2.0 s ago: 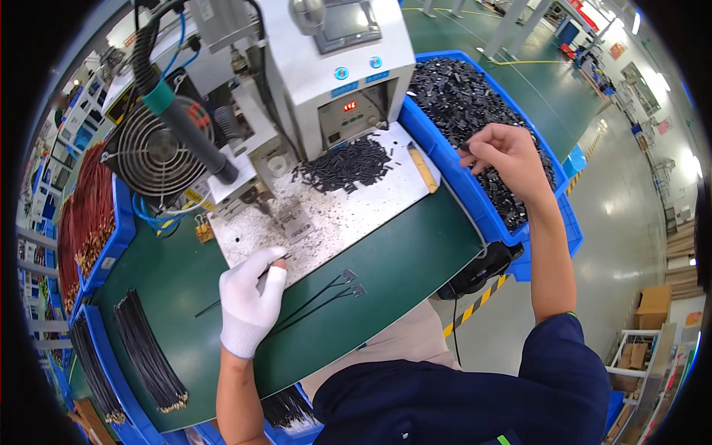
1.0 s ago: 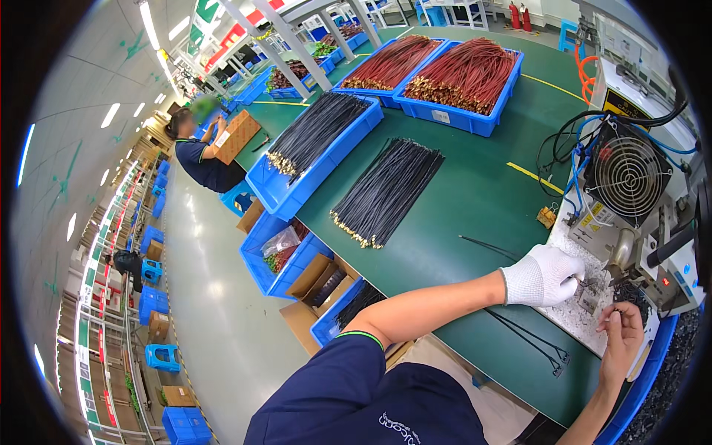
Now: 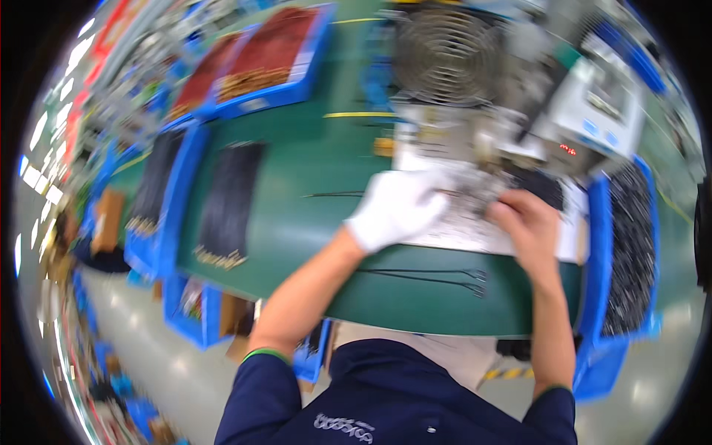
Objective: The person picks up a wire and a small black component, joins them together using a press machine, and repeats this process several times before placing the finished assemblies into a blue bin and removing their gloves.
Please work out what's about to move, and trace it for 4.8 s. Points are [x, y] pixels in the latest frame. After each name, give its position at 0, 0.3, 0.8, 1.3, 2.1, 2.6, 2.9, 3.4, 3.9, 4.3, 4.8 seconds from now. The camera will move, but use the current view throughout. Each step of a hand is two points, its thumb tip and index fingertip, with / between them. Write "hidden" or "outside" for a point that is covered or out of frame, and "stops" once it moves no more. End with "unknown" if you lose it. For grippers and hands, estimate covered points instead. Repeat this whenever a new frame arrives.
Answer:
thin black wire: [384, 194] [396, 187] [399, 185] [399, 183] [400, 183] [400, 182] [400, 183] [401, 184] [407, 270] [398, 267] [398, 267]
small black component: [491, 207] [483, 205] [474, 200] [475, 199] [476, 200] [476, 199] [476, 199] [477, 200] [487, 278] [487, 278] [480, 278]
bundle of black wires: [229, 205] [229, 205] [229, 205] [229, 205] [229, 205] [229, 205] [229, 205] [229, 205] [229, 205] [236, 202] [246, 200]
left hand: [441, 199]/[442, 190] [446, 198]/[446, 193] [452, 196]/[455, 193] [455, 197]/[457, 192] [455, 197]/[455, 195] [456, 197]/[457, 194] [457, 197]/[458, 193] [454, 198]/[456, 190] [360, 236]/[359, 228] [248, 180]/[213, 165] [316, 188]/[276, 165]
right hand: [492, 209]/[492, 203] [484, 212]/[487, 202] [477, 207]/[480, 196] [478, 207]/[480, 198] [478, 206]/[480, 195] [478, 207]/[481, 195] [477, 207]/[480, 195] [479, 207]/[482, 197] [489, 291]/[494, 272] [491, 293]/[501, 274] [481, 298]/[487, 279]

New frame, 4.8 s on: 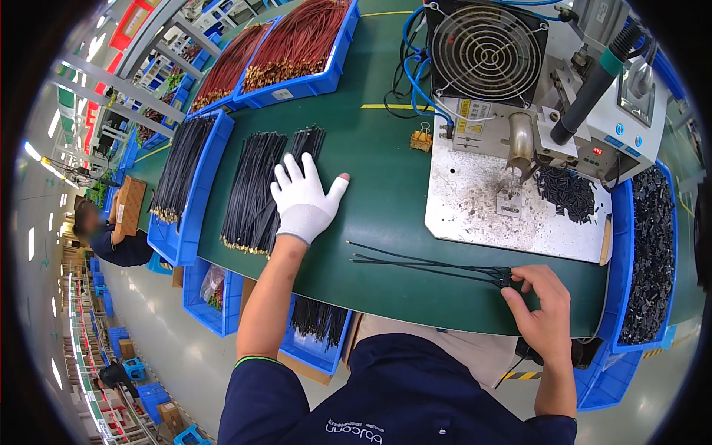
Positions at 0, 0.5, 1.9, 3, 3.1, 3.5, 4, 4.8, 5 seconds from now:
thin black wire: hidden hidden [314, 200] [424, 266] [434, 266] [440, 247] [436, 246] [444, 245] [444, 244]
left hand: [339, 180]/[298, 156] [341, 181]/[303, 153] [338, 191]/[328, 180] [412, 263]/[415, 261] [428, 267]/[427, 262] [469, 255]/[465, 253] [470, 260]/[461, 262] [478, 253]/[475, 247] [480, 252]/[477, 248]
right hand: [507, 294]/[514, 275] [504, 294]/[515, 278] [504, 296]/[514, 281] [470, 258]/[466, 239] [472, 258]/[470, 244] [494, 257]/[493, 246] [490, 262]/[492, 251] stops

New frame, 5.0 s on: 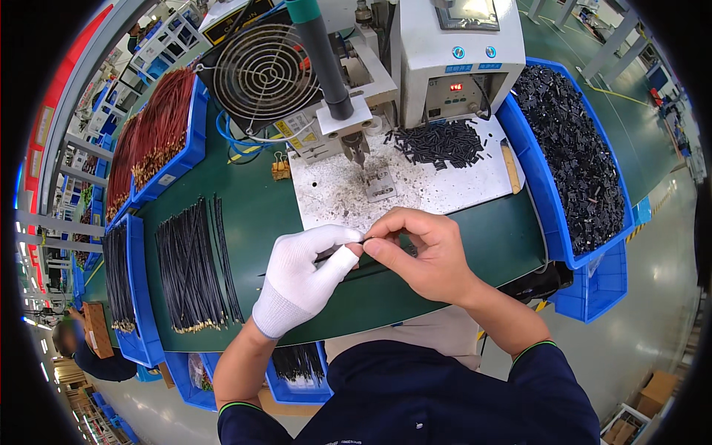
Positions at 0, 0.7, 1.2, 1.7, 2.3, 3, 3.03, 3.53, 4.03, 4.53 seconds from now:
thin black wire: [316, 258] [297, 231] [302, 236] [305, 235] [312, 234] [311, 235] [311, 235] [319, 235] [307, 235] [303, 231]
small black sleeve: hidden [443, 165] [448, 163] [439, 174] [386, 226] [384, 227] [383, 227] [379, 230] hidden hidden
left hand: [353, 249]/[354, 244] [339, 215]/[338, 208] [347, 218]/[347, 211] [354, 223]/[355, 217] [360, 233]/[361, 229] [360, 235]/[362, 231] [360, 235]/[362, 232] [371, 238]/[375, 226] [349, 232]/[352, 223] [340, 222]/[343, 212]
right hand: [368, 252]/[365, 241] [443, 171]/[450, 172] [451, 168]/[453, 168] [440, 183]/[445, 177] [399, 227]/[387, 207] [397, 229]/[386, 207] [397, 229]/[386, 207] [391, 233]/[383, 211] [567, 179]/[564, 173] [564, 176]/[570, 177]

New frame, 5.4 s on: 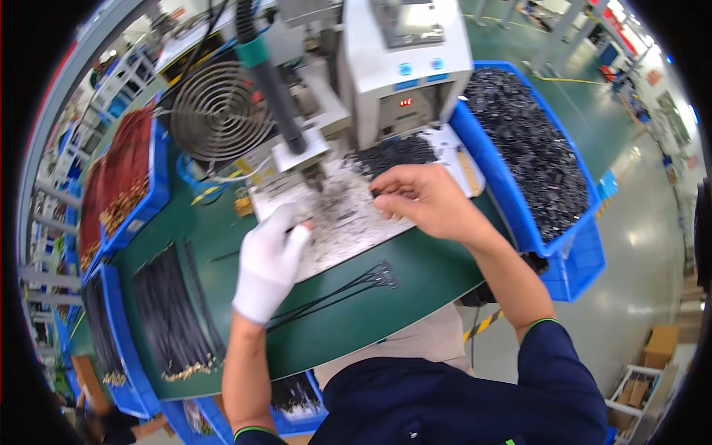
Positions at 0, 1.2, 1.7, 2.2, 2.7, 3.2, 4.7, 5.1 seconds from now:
thin black wire: [261, 241] [265, 233] [265, 230] [265, 231] [265, 232] [264, 230] [302, 306] [301, 307]
small black component: [375, 192] [328, 206] [328, 207] [327, 206] [327, 206] [327, 206] [381, 267] [380, 269]
left hand: [302, 227]/[299, 221] [311, 217]/[310, 213] [311, 216]/[310, 212] [312, 216]/[308, 213] [312, 215]/[309, 212] [311, 214]/[310, 212] [194, 293]/[195, 295] [188, 292]/[185, 282]
right hand: [374, 205]/[368, 192] [332, 210]/[326, 200] stops

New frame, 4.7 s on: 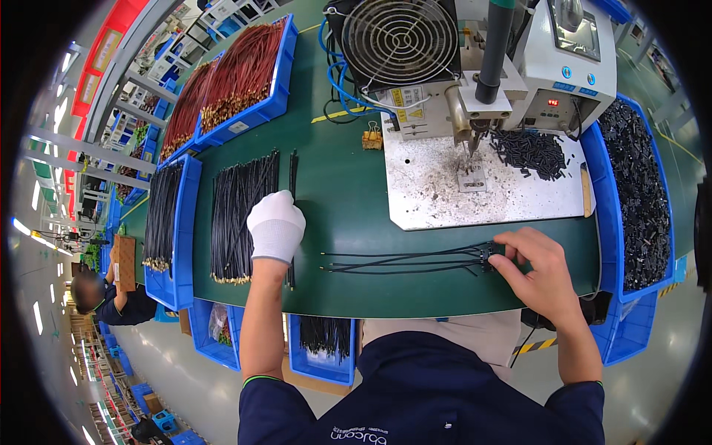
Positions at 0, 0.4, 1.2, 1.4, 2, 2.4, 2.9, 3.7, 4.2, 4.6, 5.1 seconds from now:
thin black wire: [278, 217] [280, 215] [417, 268] [421, 259] [399, 223] [399, 220] [403, 223] [413, 225] [403, 219] [392, 216] [390, 194]
small black sleeve: hidden hidden hidden hidden hidden [506, 189] [478, 208] [471, 212] hidden hidden hidden
small black component: hidden hidden hidden hidden hidden hidden hidden hidden [630, 214] [617, 197] [484, 178]
left hand: [286, 205]/[285, 208] [282, 202]/[282, 191] [442, 252]/[445, 247] [444, 239]/[444, 240] [440, 214]/[439, 213] [453, 210]/[450, 205] [459, 217]/[453, 212] [456, 220]/[454, 204] [440, 208]/[443, 196] [436, 205]/[438, 195] [443, 182]/[440, 173]
right hand: [494, 261]/[498, 243] [492, 259]/[496, 244] [459, 237]/[456, 228] [466, 231]/[464, 223] [519, 187]/[525, 185] [512, 188]/[511, 191] [487, 209]/[481, 208] [491, 216]/[490, 215] [631, 218]/[631, 210] [621, 204]/[616, 198] [486, 185]/[482, 171]

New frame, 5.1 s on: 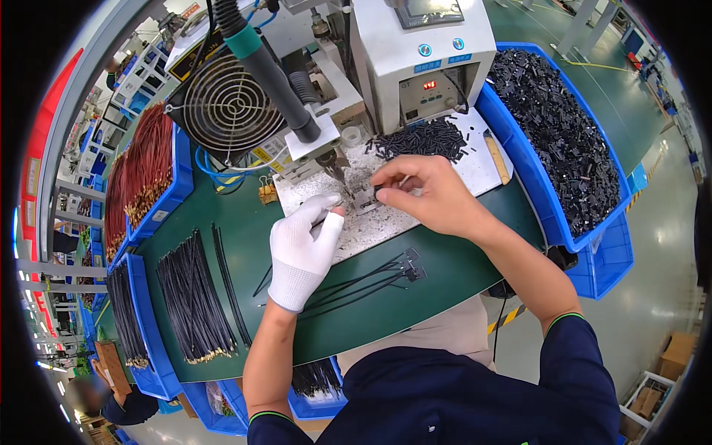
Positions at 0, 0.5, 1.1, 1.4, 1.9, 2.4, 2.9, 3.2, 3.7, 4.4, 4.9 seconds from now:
thin black wire: [291, 241] [291, 223] [292, 223] [292, 222] [292, 221] [292, 222] [292, 221] [292, 221] [304, 243] [323, 289] [323, 289]
small black component: [377, 190] [358, 189] [356, 191] [355, 190] [354, 191] [354, 191] [354, 191] [355, 191] [367, 208] [404, 258] hidden
left hand: [337, 212]/[333, 203] [333, 200]/[333, 194] [335, 200]/[336, 195] [336, 199]/[336, 195] [338, 199]/[337, 195] [338, 199]/[336, 194] [339, 198]/[337, 195] [339, 198]/[338, 194] [319, 245]/[312, 235] [216, 271]/[215, 267] [202, 270]/[202, 260]
right hand: [381, 197]/[374, 184] [362, 196]/[356, 182] [358, 196]/[356, 184] [358, 195]/[355, 184] [359, 194]/[354, 184] [360, 193]/[354, 183] [359, 193]/[354, 184] [360, 193]/[354, 184] [376, 218]/[370, 205] [408, 277]/[406, 253] [390, 267]/[387, 241]

